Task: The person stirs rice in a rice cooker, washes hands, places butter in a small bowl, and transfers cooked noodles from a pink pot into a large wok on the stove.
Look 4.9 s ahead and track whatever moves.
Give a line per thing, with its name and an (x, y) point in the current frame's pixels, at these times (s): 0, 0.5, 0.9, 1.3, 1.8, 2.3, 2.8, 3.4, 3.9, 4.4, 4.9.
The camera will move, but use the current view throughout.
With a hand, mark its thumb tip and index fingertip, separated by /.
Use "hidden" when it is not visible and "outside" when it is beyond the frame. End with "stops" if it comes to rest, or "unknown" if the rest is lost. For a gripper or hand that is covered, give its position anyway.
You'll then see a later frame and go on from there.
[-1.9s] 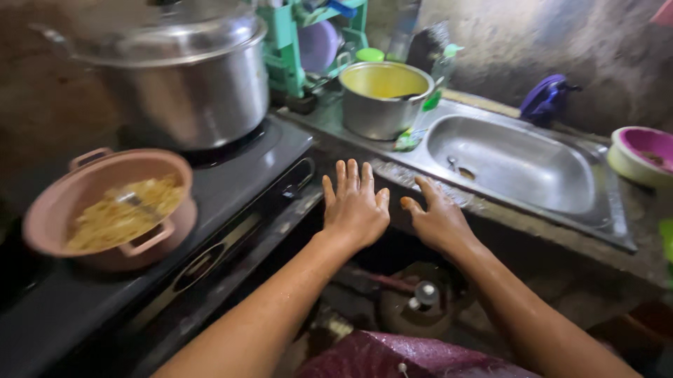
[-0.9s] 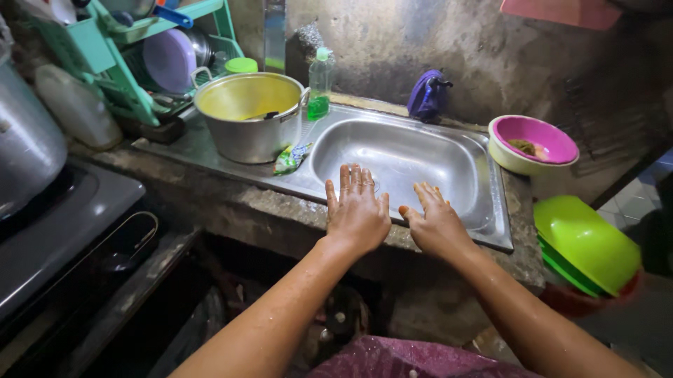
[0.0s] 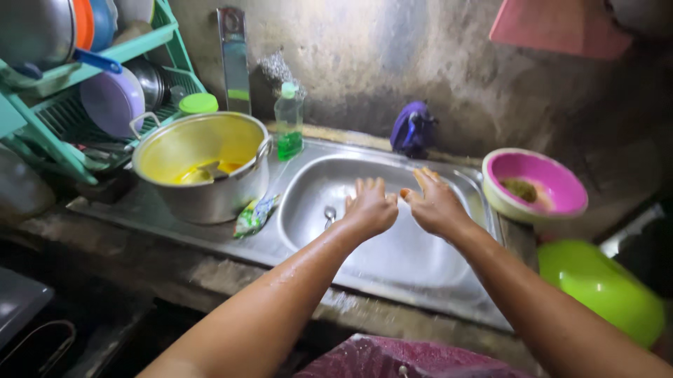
dark faucet handle: (429, 120) (428, 119) (424, 124) (427, 128) (427, 128) (429, 122) (433, 116) (417, 112) (430, 121) stops
left hand: (394, 197)/(382, 188) (392, 152)/(399, 152) (396, 150)/(394, 151) (391, 155)/(394, 157) (399, 161)/(403, 157) (402, 156)/(402, 154) (410, 154)/(405, 153) (393, 156)/(390, 148) (373, 176)/(358, 154) (381, 174)/(359, 138) (372, 269)/(355, 210)
right hand: (406, 192)/(420, 171) (426, 125)/(433, 118) (427, 132)/(423, 129) (409, 158)/(404, 152) (410, 149)/(410, 149) (431, 127)/(436, 128) (418, 151)/(415, 145) (407, 118)/(411, 107) (374, 182)/(370, 150) (381, 171)/(401, 131) (370, 269)/(405, 222)

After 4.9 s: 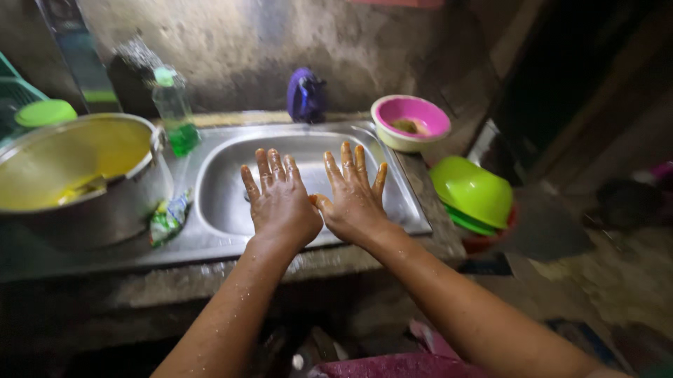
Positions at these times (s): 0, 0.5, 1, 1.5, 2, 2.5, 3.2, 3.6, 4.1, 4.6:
left hand: (315, 203)/(285, 158) (317, 252)/(291, 188) (431, 263)/(396, 185) (517, 279)/(492, 213) (463, 313)/(477, 312) outside outside/(298, 350) outside outside/(261, 356) outside/(237, 347)
right hand: (313, 204)/(330, 158) (329, 250)/(361, 186) (440, 267)/(481, 196) (572, 283)/(606, 248) (546, 310)/(562, 320) outside outside/(333, 314) (331, 369)/(347, 375) outside/(279, 325) outside/(286, 308)

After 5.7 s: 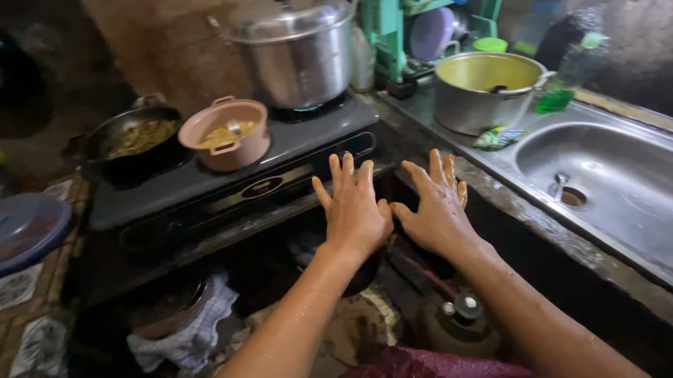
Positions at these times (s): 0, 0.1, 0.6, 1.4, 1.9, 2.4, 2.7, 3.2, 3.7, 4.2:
pale yellow food chunk: hidden hidden hidden hidden hidden hidden hidden hidden outside (45, 162)
left hand: (383, 206)/(366, 163) (362, 207)/(344, 164) (222, 216)/(195, 173) outside outside outside outside outside outside outside
right hand: (394, 209)/(407, 162) (374, 209)/(385, 162) (237, 217)/(241, 166) outside outside outside outside outside outside (33, 143)/(35, 156)

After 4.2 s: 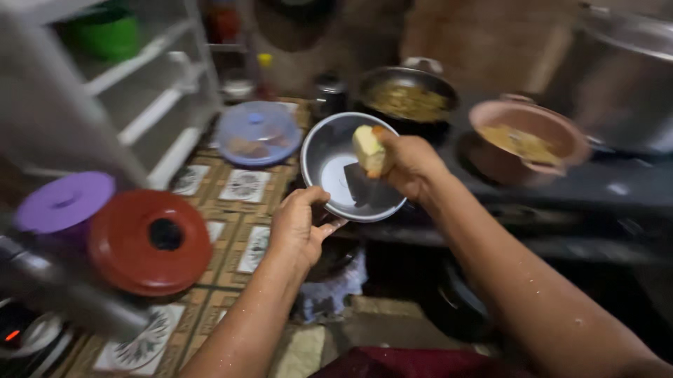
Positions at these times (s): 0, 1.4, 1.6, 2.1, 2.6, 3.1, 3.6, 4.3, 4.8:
small gray bowl: (353, 168) outside outside outside outside outside outside outside outside
pale yellow food chunk: (369, 149) outside outside outside outside outside outside outside outside
left hand: (324, 193)/(318, 194) outside outside outside outside outside outside outside outside
right hand: (374, 129)/(361, 138) outside outside outside outside outside outside outside outside

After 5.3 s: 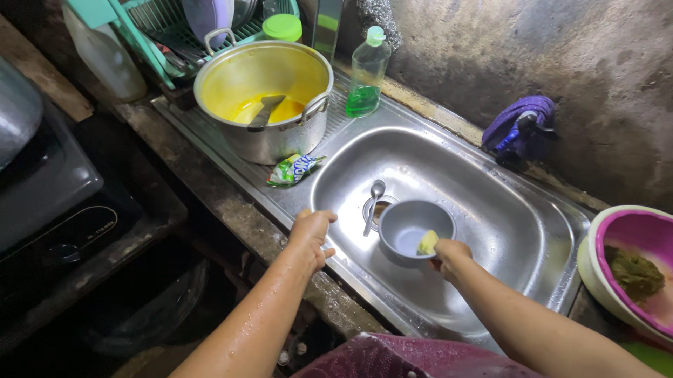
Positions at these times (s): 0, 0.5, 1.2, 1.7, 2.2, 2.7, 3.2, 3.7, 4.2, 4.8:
small gray bowl: (415, 231) (410, 236) (424, 242) stops
pale yellow food chunk: (427, 243) (415, 250) (434, 260) stops
left hand: (336, 216)/(317, 210) (326, 228)/(317, 219) (450, 183)/(447, 156) outside outside outside outside outside outside outside
right hand: (437, 246)/(434, 246) (426, 233)/(425, 234) (500, 150)/(505, 135) outside outside outside unknown

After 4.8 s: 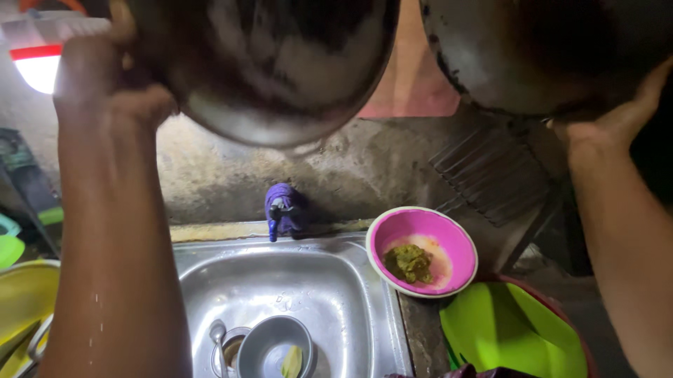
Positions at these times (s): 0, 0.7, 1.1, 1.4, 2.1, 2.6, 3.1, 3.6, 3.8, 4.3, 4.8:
silver two-handled wok: (268, 58) (245, 116) (254, 156) (311, 273) (219, 357) outside hidden hidden hidden hidden hidden
large soot-blackened wok: (545, 50) (496, 50) (495, 64) (495, 64) hidden hidden hidden hidden hidden hidden hidden
left hand: (124, 7)/(126, 1) (116, 115)/(123, 108) (142, 167)/(143, 176) (268, 272)/(247, 272) outside outside unknown
right hand: (670, 65)/(625, 50) (581, 66)/(551, 90) (457, 126)/(425, 149) (395, 189)/(331, 238) (319, 294)/(307, 282) outside unknown

